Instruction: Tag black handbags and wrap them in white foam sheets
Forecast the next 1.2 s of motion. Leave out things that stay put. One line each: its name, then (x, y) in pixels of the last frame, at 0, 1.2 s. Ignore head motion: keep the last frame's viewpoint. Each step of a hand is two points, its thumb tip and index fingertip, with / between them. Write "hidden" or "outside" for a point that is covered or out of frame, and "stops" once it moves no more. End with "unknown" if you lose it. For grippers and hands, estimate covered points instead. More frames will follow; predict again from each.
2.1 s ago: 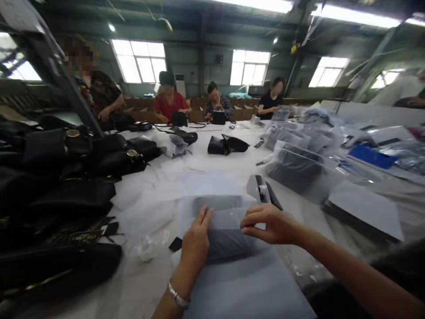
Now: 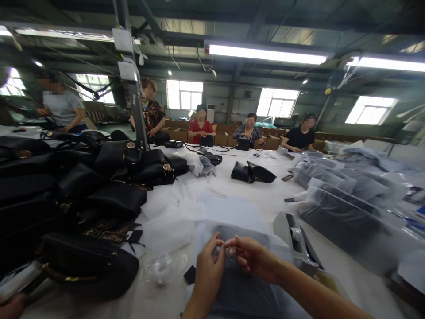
right hand: (236, 236)/(227, 244) (229, 254)/(234, 253)

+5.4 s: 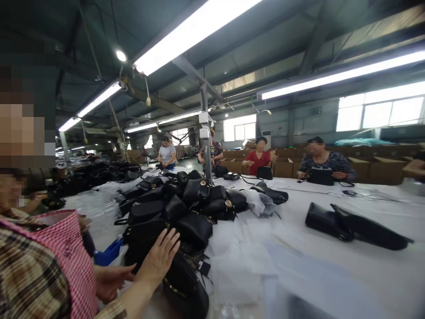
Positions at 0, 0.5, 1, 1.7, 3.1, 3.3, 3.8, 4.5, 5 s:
foam-wrapped black handbag: hidden (350, 309) (353, 306) outside outside outside outside outside outside
black handbag with tag: hidden hidden hidden (304, 233) (304, 233) (304, 233) (304, 233) (270, 234) (260, 229)
left hand: (174, 240)/(182, 248) (278, 300)/(275, 278) (304, 300)/(279, 260) (373, 256)/(347, 228) outside outside outside (251, 236)/(244, 225) (242, 221)/(242, 225)

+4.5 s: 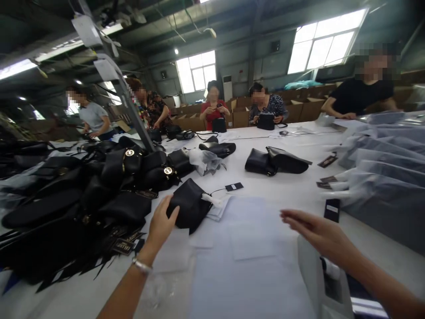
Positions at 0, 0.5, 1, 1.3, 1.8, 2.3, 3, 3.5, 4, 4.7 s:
black handbag with tag: (190, 204) (181, 200) (216, 193) (239, 243) outside outside (252, 318) outside outside outside
small white foam sheet: (254, 239) (254, 239) (254, 239) (254, 239) (254, 239) (254, 239) (208, 230) (171, 219) (175, 228) (175, 228)
left hand: (177, 207)/(172, 196) (168, 194)/(173, 195) (176, 188)/(181, 180) (168, 213)/(205, 208) outside (212, 261)/(222, 256) (218, 236)/(220, 221) (179, 222)/(179, 216) (236, 309)/(228, 265) (240, 306)/(232, 266)
right hand: (292, 223)/(285, 215) (185, 228)/(189, 199) (223, 196)/(240, 177) (290, 250)/(284, 204) outside/(268, 314) (280, 312)/(271, 294) (278, 306)/(271, 295) (276, 305)/(269, 291) (279, 290)/(276, 271) outside

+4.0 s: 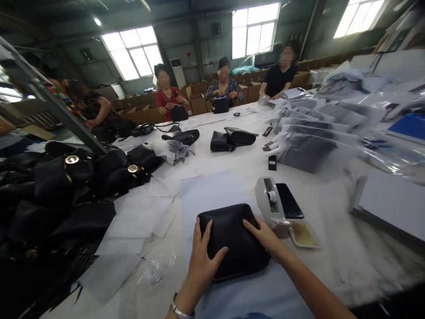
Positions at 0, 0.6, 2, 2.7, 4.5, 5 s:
black handbag with tag: (232, 239) (232, 239) (229, 228) (229, 230) hidden hidden
large white foam sheet: (222, 199) (222, 199) (216, 197) (214, 197) hidden hidden
right hand: (245, 219)/(242, 212) (303, 241)/(297, 233) (216, 178)/(217, 175) (217, 176)/(214, 177) unknown

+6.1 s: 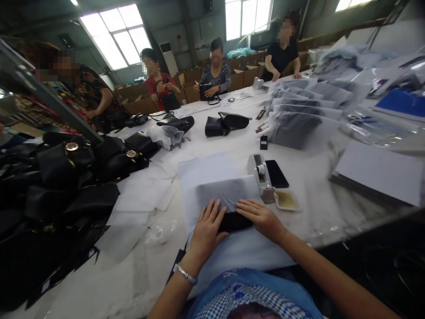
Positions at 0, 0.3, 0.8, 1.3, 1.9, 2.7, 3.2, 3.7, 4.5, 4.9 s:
large white foam sheet: (227, 197) (227, 238) (230, 251) (230, 248) (223, 222) (224, 223) (225, 222) (224, 219) (220, 220) (222, 213)
left hand: (224, 232)/(226, 209) (225, 230)/(226, 210) (225, 231)/(225, 211) (224, 224)/(224, 207) (217, 225)/(218, 223) (191, 244)/(191, 232) (183, 242)/(188, 229) (189, 227)/(190, 214) (216, 208)/(221, 201) (209, 205)/(216, 201)
right hand: (251, 213)/(236, 211) (258, 263)/(249, 250) (257, 279)/(249, 279) (244, 244)/(241, 244) (228, 224)/(225, 208) (228, 215)/(224, 210) (232, 215)/(225, 208) (229, 214)/(223, 208) (232, 211)/(225, 209) (225, 204)/(225, 204)

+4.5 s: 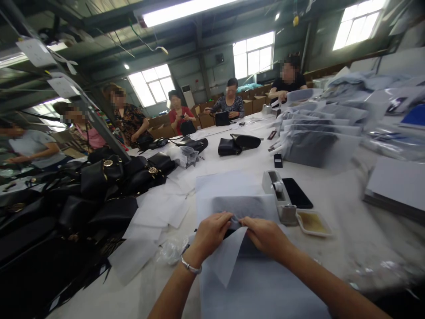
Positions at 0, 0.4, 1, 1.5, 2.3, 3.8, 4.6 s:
large white foam sheet: (236, 237) (238, 229) (241, 226) (243, 223) stops
left hand: (231, 223)/(236, 215) (224, 218)/(231, 216) (224, 218)/(225, 222) (218, 213)/(222, 202) (235, 229)/(241, 217) stops
right hand: (249, 228)/(241, 226) (240, 220)/(240, 219) (240, 219)/(242, 218) (242, 214)/(243, 213) (288, 192)/(288, 190) (295, 223)/(295, 219) (296, 220)/(299, 225)

